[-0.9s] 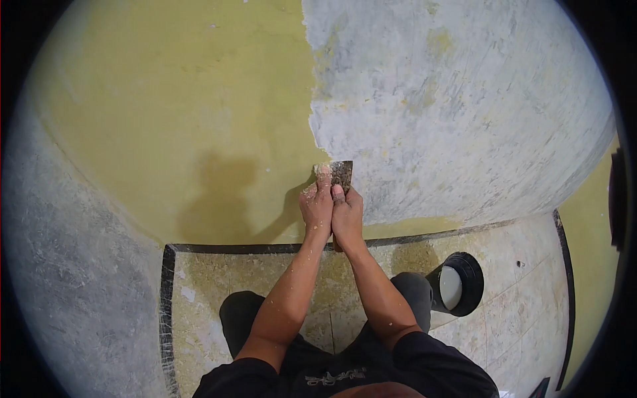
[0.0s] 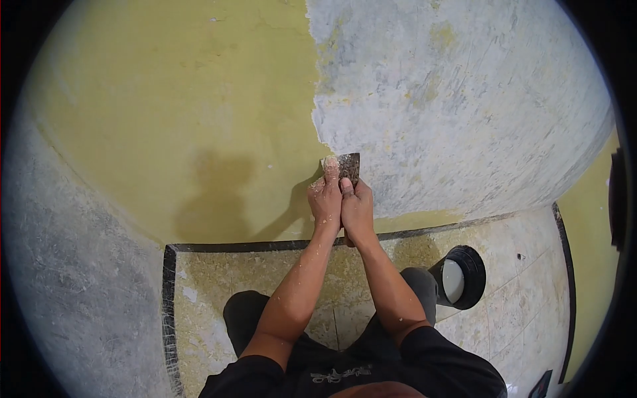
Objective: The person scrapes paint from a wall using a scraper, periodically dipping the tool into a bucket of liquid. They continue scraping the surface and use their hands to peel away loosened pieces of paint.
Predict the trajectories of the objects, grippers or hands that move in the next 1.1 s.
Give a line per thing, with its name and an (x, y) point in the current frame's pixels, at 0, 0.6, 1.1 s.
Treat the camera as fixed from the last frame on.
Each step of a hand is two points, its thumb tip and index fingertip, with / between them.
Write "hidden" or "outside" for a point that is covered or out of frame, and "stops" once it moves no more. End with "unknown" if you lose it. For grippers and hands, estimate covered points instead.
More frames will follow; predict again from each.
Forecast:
metal paint scraper: (342, 171) (346, 165) (343, 158)
left hand: (330, 162)/(334, 180) (339, 160)/(342, 177) (333, 155)/(335, 167)
right hand: (346, 179)/(342, 186) (350, 175)/(350, 181) (346, 165)/(345, 170)

